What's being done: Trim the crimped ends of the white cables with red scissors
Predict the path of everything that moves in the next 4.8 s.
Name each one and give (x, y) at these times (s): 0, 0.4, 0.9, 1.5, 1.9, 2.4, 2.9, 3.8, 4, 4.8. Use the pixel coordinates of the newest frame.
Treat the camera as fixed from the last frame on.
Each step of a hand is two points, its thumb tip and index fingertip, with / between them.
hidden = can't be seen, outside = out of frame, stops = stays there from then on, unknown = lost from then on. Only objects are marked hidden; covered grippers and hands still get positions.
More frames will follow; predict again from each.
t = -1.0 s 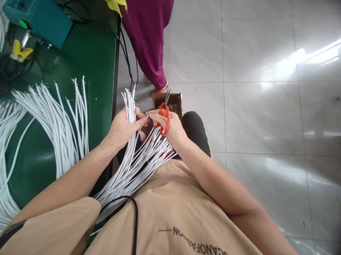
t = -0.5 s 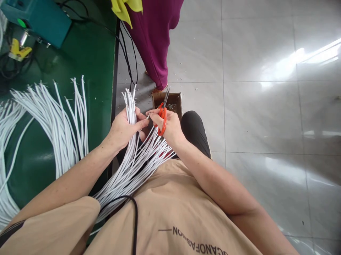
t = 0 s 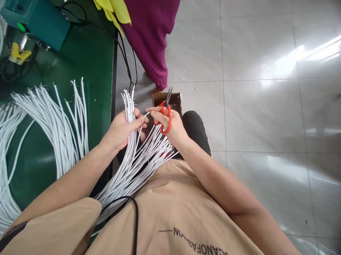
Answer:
red-handled scissors: (167, 112) (163, 114) (163, 114) (165, 115) (166, 115) (160, 113) (162, 113) (156, 121) (157, 120) (172, 108)
left hand: (147, 118)/(138, 116) (149, 121)/(138, 115) (148, 121)/(140, 116) (148, 119)/(141, 116) (147, 121)/(142, 117) (147, 118)/(138, 117) (146, 117)/(143, 110) (145, 118)/(144, 113) (145, 119)/(143, 113) (147, 124)/(148, 109)
right hand: (151, 113)/(147, 113) (146, 115)/(145, 116) (146, 116)/(146, 118) (147, 114)/(153, 124) (149, 117)/(156, 124) (143, 113)/(148, 120) (151, 112)/(152, 116) (158, 121)/(161, 123) (160, 119)/(163, 123) (159, 106)/(155, 107)

